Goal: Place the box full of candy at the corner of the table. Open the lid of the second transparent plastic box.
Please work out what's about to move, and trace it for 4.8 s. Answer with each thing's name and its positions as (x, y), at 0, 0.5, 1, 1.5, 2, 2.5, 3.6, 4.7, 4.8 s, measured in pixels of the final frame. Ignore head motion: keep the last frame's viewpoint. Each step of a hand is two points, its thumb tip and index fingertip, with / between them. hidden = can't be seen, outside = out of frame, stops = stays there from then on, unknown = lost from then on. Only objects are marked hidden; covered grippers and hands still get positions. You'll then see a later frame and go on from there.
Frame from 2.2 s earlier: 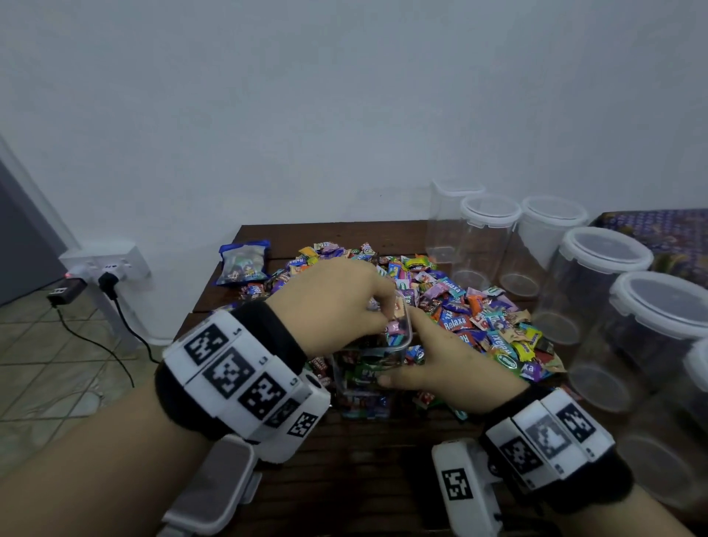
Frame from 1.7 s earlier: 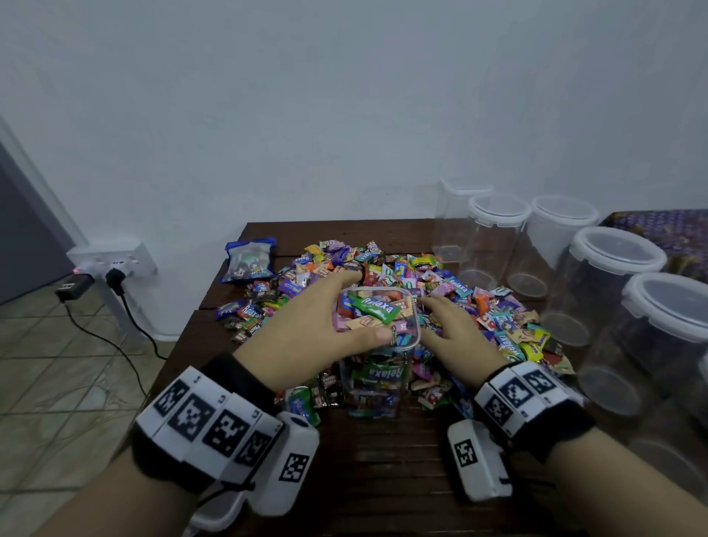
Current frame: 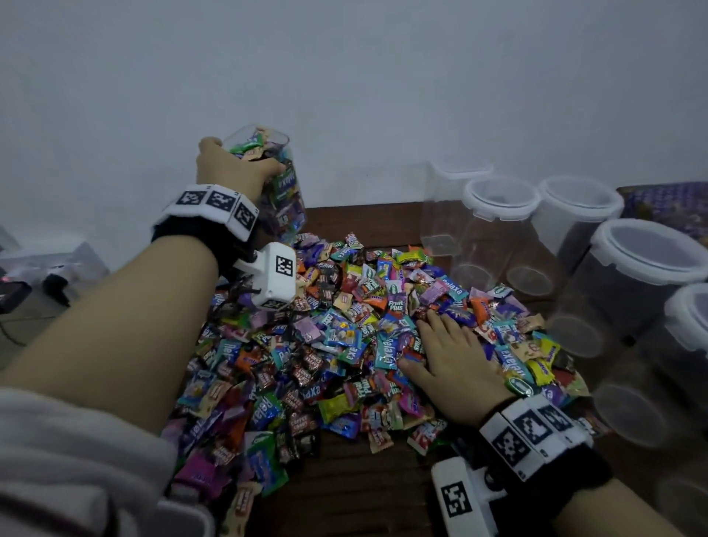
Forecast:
clear square plastic box: (272, 186) (266, 192) (268, 189) (255, 201) stops
clear square plastic box: (446, 210) (446, 210) (446, 210) (446, 210) (443, 211) (412, 180) (355, 461) (352, 455) (353, 455)
square clip-on plastic lid: (459, 165) (459, 165) (459, 165) (459, 165) (460, 165) (415, 125) (348, 415) stops
left hand: (280, 160)/(218, 142) (270, 164)/(213, 167) (272, 170)/(206, 158) (412, 170)/(363, 129) (474, 201)/(435, 173) (433, 164)/(385, 149) (364, 518)/(332, 374) (320, 386)/(308, 399) (306, 395)/(314, 390)
right hand: (398, 354)/(415, 313) (397, 354)/(416, 313) (398, 353)/(416, 311) (393, 350)/(414, 313) (399, 354)/(415, 311) (398, 357)/(413, 315) (401, 352)/(415, 314) (351, 346)/(368, 337) (350, 349)/(373, 338)

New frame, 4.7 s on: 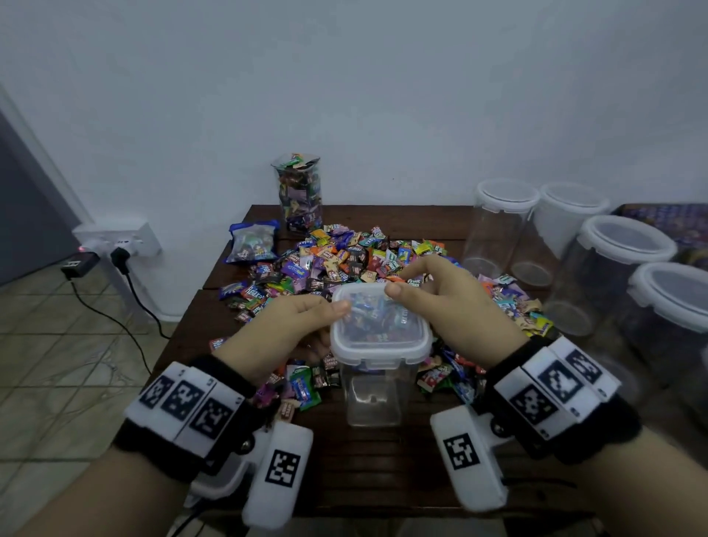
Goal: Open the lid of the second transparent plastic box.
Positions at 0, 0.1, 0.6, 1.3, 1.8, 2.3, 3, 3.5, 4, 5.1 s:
clear square plastic box: (377, 368) (378, 368) (375, 371) (376, 370) (374, 372) (374, 379) (366, 369) (367, 367) (366, 366) (372, 352)
square clip-on plastic lid: (379, 321) (380, 321) (377, 323) (379, 322) (377, 323) (379, 330) (367, 321) (368, 317) (367, 315) (412, 210)
left hand: (361, 302)/(345, 329) (353, 303)/(349, 324) (360, 301)/(341, 324) (349, 302)/(337, 326) (344, 306)/(338, 323) (326, 297)/(296, 337) (342, 302)/(343, 320) (342, 298)/(339, 317) (339, 388)/(345, 305) (363, 376)/(360, 305)
right hand: (383, 281)/(395, 280) (382, 284)/(398, 282) (375, 288)/(404, 289) (396, 286)/(384, 321) (383, 289)/(405, 323) (399, 293)/(413, 325) (388, 304)/(414, 320) (391, 301)/(421, 317) (387, 298)/(424, 319) (423, 202)/(424, 208)

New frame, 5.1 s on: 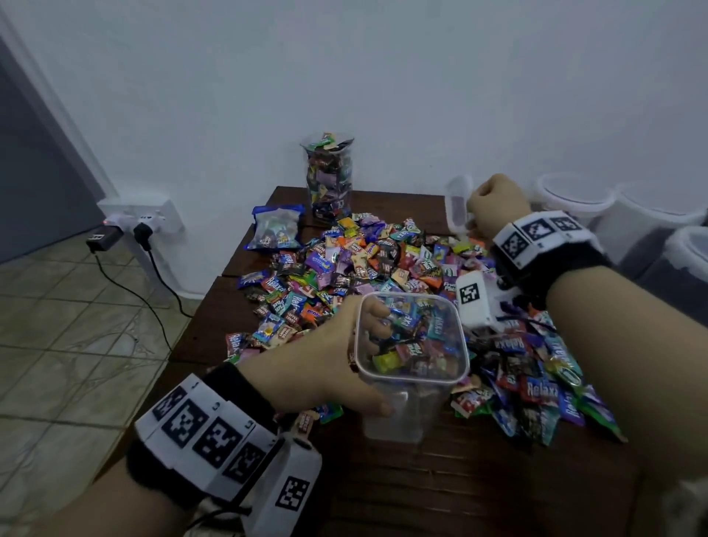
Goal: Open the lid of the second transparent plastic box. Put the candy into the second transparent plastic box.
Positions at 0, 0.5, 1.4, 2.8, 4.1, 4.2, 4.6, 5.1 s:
square clip-on plastic lid: (458, 204) (459, 214) (504, 241) stops
handful of wrapped candies: hidden hidden hidden hidden (455, 249) (452, 245) (417, 304) (401, 344)
left hand: (398, 410)/(396, 317) (398, 402)/(397, 312) (364, 399)/(372, 296) (352, 332)/(346, 319) (354, 252)/(359, 257) (354, 249)/(360, 252) (352, 247)/(362, 251) (357, 251)/(365, 254)
right hand: (471, 196)/(473, 203) (464, 218)/(474, 204) (449, 275)/(455, 250) (437, 330)/(419, 312) (464, 255)/(461, 264) (461, 249)/(444, 245) (418, 297)/(390, 289) (420, 305)/(386, 293)

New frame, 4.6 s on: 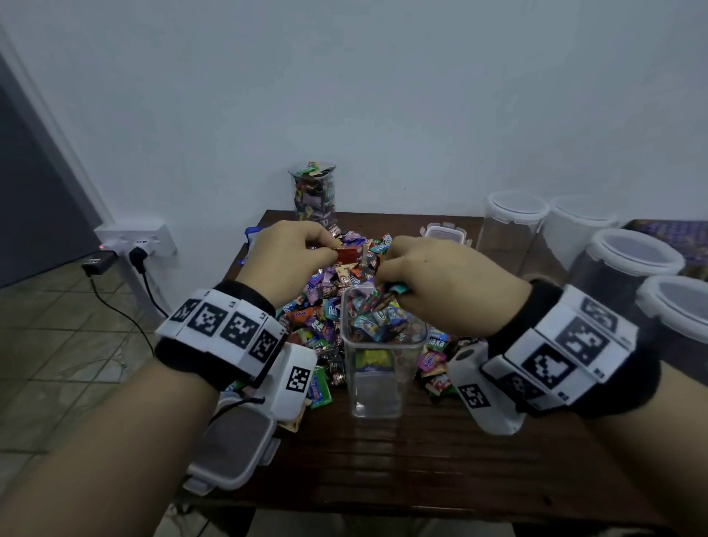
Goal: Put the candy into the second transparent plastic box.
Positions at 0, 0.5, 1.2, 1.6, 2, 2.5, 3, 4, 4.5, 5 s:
handful of wrapped candies: (387, 290) (376, 323) (380, 387) hidden hidden hidden hidden hidden hidden hidden
handful of wrapped candies: (344, 255) (349, 258) (380, 286) (380, 317) (377, 387) hidden hidden hidden hidden hidden
handful of wrapped candies: hidden hidden hidden hidden hidden hidden hidden (429, 302) (426, 259) (395, 290)
handful of wrapped candies: hidden hidden hidden hidden hidden hidden hidden (331, 292) (336, 273) (341, 255)
left hand: (334, 250)/(342, 251) (339, 253)/(345, 253) (370, 278)/(378, 278) (382, 302)/(396, 302) (337, 279)/(345, 266) (324, 357)/(337, 282) (325, 337)/(336, 312) (333, 289)/(332, 293) (342, 272)/(338, 278) (349, 249)/(348, 254)
right hand: (387, 283)/(366, 280) (389, 289)/(363, 284) (375, 355)/(392, 278) (380, 355)/(393, 281) (420, 362)/(418, 284) (425, 386)/(402, 311) (421, 341)/(402, 322) (434, 304)/(418, 309) (430, 256)/(409, 255) (392, 293)/(364, 290)

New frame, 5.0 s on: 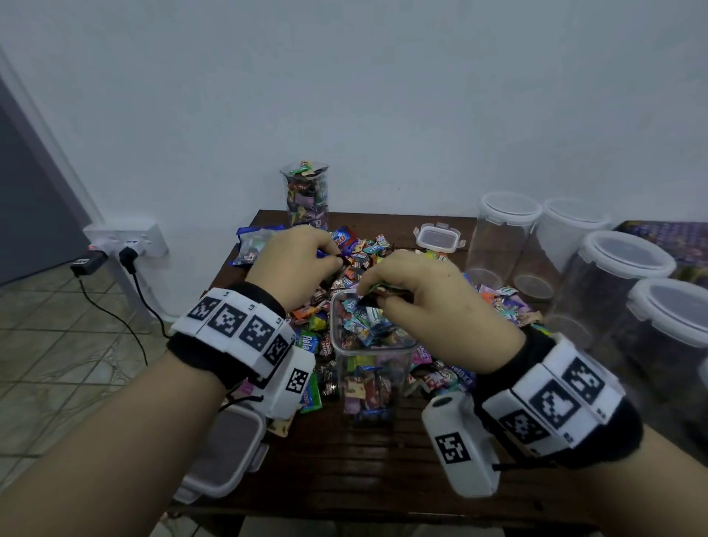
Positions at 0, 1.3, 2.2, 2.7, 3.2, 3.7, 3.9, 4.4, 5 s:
handful of wrapped candies: (331, 258) (384, 300) (367, 389) hidden hidden hidden hidden hidden hidden
handful of wrapped candies: hidden hidden hidden hidden hidden (412, 288) (421, 272) (399, 260) (395, 295)
handful of wrapped candies: hidden hidden hidden hidden hidden (327, 286) (330, 264) (328, 220) (343, 237)
left hand: (340, 251)/(338, 256) (384, 300)/(384, 301) (347, 329)/(352, 274) unknown
right hand: (382, 297)/(353, 294) (359, 363)/(383, 291) (396, 338)/(397, 275) unknown

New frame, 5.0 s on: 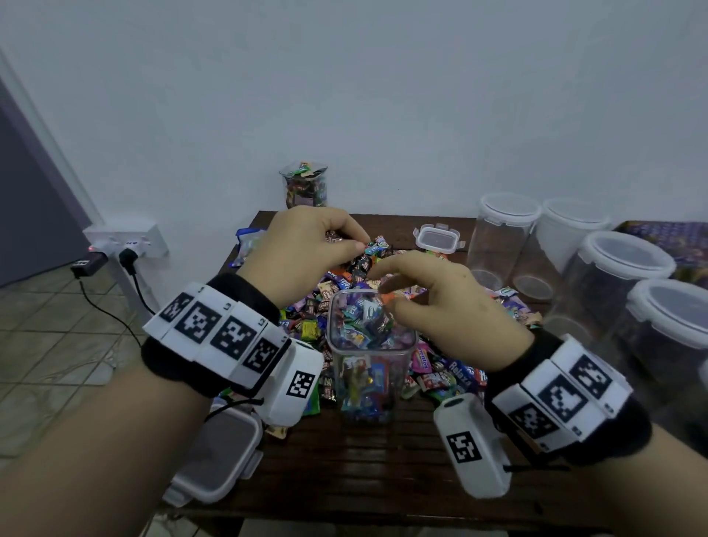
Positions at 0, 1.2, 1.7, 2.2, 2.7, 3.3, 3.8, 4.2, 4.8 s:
handful of wrapped candies: (341, 238) (364, 313) (365, 368) hidden hidden hidden hidden hidden hidden
handful of wrapped candies: hidden hidden hidden hidden hidden (423, 337) (435, 324) (437, 275) (362, 314)
handful of wrapped candies: hidden hidden hidden hidden hidden (310, 322) (305, 301) (313, 250) (329, 246)
left hand: (364, 242)/(374, 242) (385, 275)/(391, 280) (307, 324)/(307, 306) (295, 399)/(320, 315) (312, 345)/(319, 337) (304, 320)/(301, 330) (307, 303)/(311, 303) (326, 258)/(332, 253) (353, 253)/(363, 246)
right hand: (382, 301)/(363, 277) (361, 361)/(391, 274) (395, 392)/(394, 286) (417, 399)/(393, 322) (418, 362)/(397, 339) (420, 340)/(413, 335) (444, 329)/(434, 332) (441, 282)/(432, 284) (371, 301)/(353, 301)

